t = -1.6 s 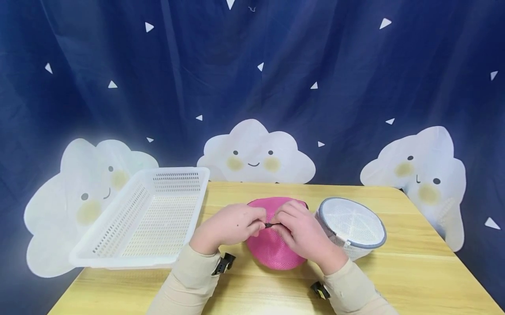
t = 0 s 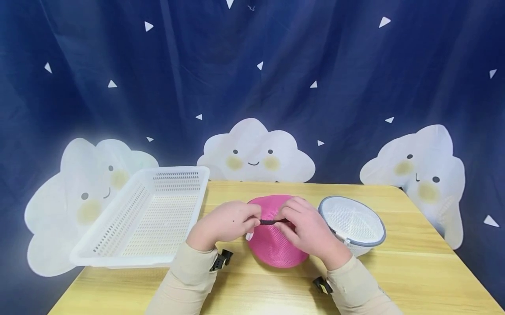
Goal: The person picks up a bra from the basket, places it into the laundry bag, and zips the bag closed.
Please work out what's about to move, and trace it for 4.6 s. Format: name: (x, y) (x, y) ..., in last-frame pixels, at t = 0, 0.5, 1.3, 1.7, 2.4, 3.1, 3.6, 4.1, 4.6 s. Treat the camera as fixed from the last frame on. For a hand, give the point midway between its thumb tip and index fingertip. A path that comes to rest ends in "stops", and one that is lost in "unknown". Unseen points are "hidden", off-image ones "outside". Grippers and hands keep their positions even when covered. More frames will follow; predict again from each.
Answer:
pink mesh laundry bag: (277, 231) (278, 231) (279, 231) (279, 230) (280, 229) (279, 231) (273, 219) (270, 214) hidden
left hand: (255, 226) (256, 226) (263, 227) (259, 225) (250, 215) (256, 206) (257, 201) (249, 214) unknown
right hand: (275, 224) (274, 225) (270, 225) (274, 223) (277, 218) (287, 226) (283, 224) (281, 227) unknown

